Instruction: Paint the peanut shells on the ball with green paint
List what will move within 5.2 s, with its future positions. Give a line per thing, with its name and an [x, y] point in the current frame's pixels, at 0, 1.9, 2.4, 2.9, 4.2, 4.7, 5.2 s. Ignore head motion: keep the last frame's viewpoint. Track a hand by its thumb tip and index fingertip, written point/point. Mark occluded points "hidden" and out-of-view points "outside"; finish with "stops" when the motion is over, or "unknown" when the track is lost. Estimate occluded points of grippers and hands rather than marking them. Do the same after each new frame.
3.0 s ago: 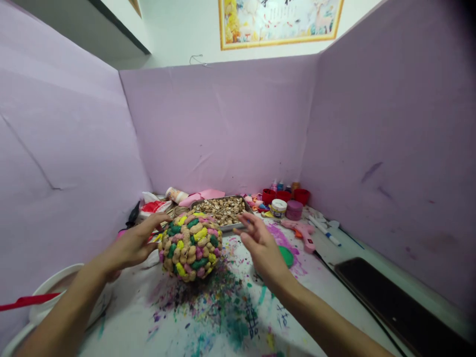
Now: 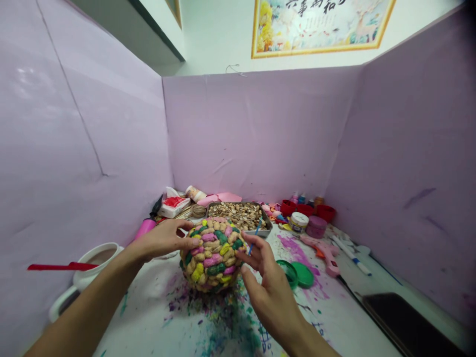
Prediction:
ball covered in painted peanut shells: [213, 255] [205, 252] [203, 251] [207, 248] [223, 235] [226, 248] [225, 249]
thin blue paintbrush: [257, 230] [296, 260] [300, 253] stops
left hand: [202, 241]/[200, 234] [187, 239]/[185, 232] [181, 241]/[189, 233] unknown
right hand: [241, 269]/[242, 239] [301, 236]/[302, 229] [249, 262]/[239, 247] [248, 266]/[229, 245] [254, 270]/[247, 241] [255, 286]/[250, 262] [254, 283]/[249, 263]

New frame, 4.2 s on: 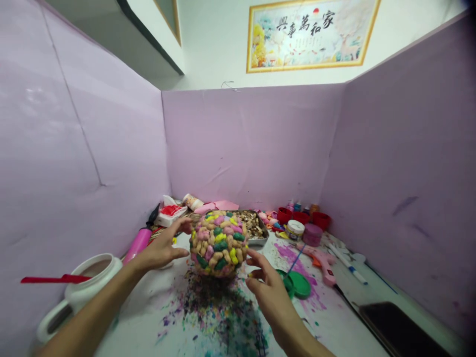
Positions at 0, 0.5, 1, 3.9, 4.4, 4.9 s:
ball covered in painted peanut shells: [219, 244] [222, 258] [221, 258] [223, 268] stops
thin blue paintbrush: [295, 261] [295, 261] [295, 261] [295, 261] [300, 267] [306, 276]
left hand: [192, 250]/[194, 223] [182, 256]/[193, 236] [195, 257]/[196, 225] unknown
right hand: [249, 280]/[243, 250] [251, 297]/[246, 272] [250, 294]/[245, 273] [303, 266]/[303, 255] unknown

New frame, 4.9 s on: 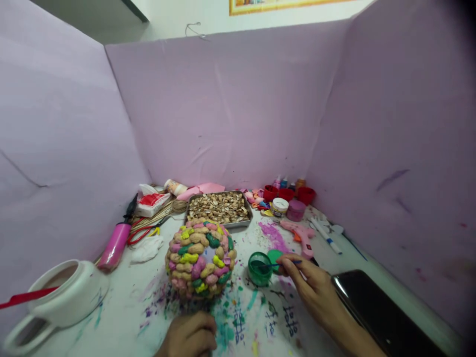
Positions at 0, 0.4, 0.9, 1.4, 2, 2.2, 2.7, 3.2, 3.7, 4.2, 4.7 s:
left hand: [207, 342]/[214, 354] [175, 346]/[188, 346] [163, 296]/[168, 289] [162, 293]/[161, 279] outside outside [143, 307]/[122, 295] [173, 286]/[164, 262] [183, 278]/[175, 257] stops
right hand: [283, 259]/[277, 266] [284, 263]/[279, 267] [282, 261]/[276, 264] [279, 259]/[276, 265] [277, 261]/[274, 268] [277, 261]/[275, 268] [282, 262]/[279, 266] [289, 264]/[287, 261] [281, 263]/[277, 270] [281, 261]/[280, 271] [279, 261]/[276, 267]

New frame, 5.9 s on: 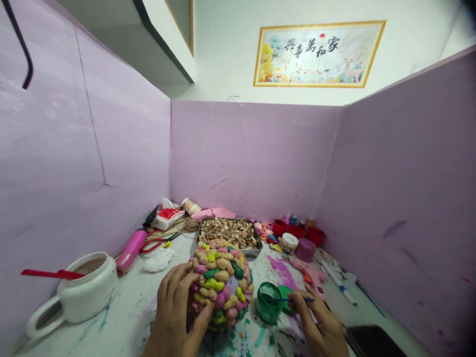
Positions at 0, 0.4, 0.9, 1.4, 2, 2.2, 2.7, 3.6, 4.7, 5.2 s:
ball covered in painted peanut shells: [220, 284] [220, 281] [218, 279] [213, 274] [208, 268] [205, 268] [206, 270] [208, 256] [206, 270] [207, 271]
thin blue paintbrush: [290, 299] [291, 295] [291, 286] stops
left hand: [202, 301]/[200, 276] [201, 297]/[198, 275] [200, 292]/[195, 270] unknown
right hand: [293, 298]/[288, 300] [294, 289]/[289, 289] [322, 303]/[328, 276] [261, 299]/[254, 273] [250, 287]/[248, 270] [250, 292]/[246, 269] [248, 293]/[244, 269] [251, 294]/[246, 268] [241, 303]/[235, 274] [334, 276]/[351, 275]

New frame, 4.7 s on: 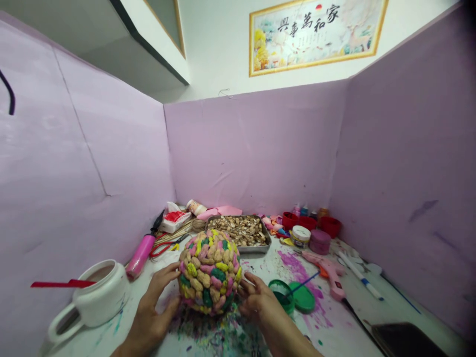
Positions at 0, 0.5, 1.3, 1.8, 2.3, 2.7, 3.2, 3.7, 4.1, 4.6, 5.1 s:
ball covered in painted peanut shells: [210, 272] [211, 273] [211, 274] [212, 274] [213, 274] [212, 275] [214, 275] [213, 274] [213, 275] [216, 277] [217, 279]
thin blue paintbrush: [301, 286] [301, 286] [282, 280] [286, 275] [288, 276] [287, 274] [290, 277] [290, 278] [292, 273] [283, 250] [267, 256]
left hand: [178, 292]/[181, 273] [180, 297]/[185, 274] [181, 300]/[189, 278] [180, 300]/[190, 279] [181, 298]/[189, 278] [179, 299]/[188, 278] [181, 299]/[189, 280] [181, 300]/[189, 280] [181, 300]/[189, 281] [182, 304]/[192, 286] [182, 306]/[193, 288]
right hand: [247, 304]/[240, 273] [347, 272]/[368, 269] [276, 270]/[284, 280] [280, 263]/[291, 283] [282, 260]/[292, 283] [282, 258]/[289, 280] [283, 262]/[291, 284] [283, 261]/[293, 285] [288, 254]/[297, 279] [300, 233]/[293, 244] [277, 237]/[271, 251]

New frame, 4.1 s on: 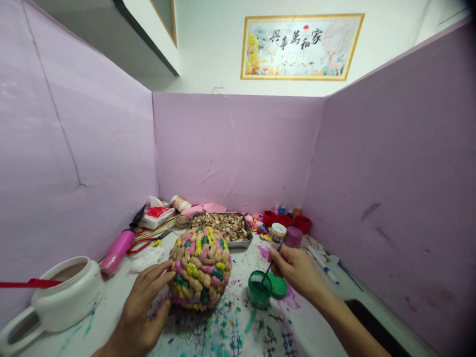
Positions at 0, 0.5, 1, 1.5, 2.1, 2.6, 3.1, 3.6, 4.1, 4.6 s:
thin blue paintbrush: [271, 264] [267, 241] [253, 247] [258, 240] [258, 241] [259, 240] [260, 242] [261, 243] [258, 246] [261, 241]
right hand: [269, 247]/[276, 268] [284, 225]/[276, 236] [264, 229]/[257, 243] [266, 225]/[259, 238] [266, 225]/[259, 238] [266, 226]/[257, 238] [265, 227]/[255, 240] [265, 229]/[256, 243] [262, 230]/[253, 246] [268, 227]/[256, 240]

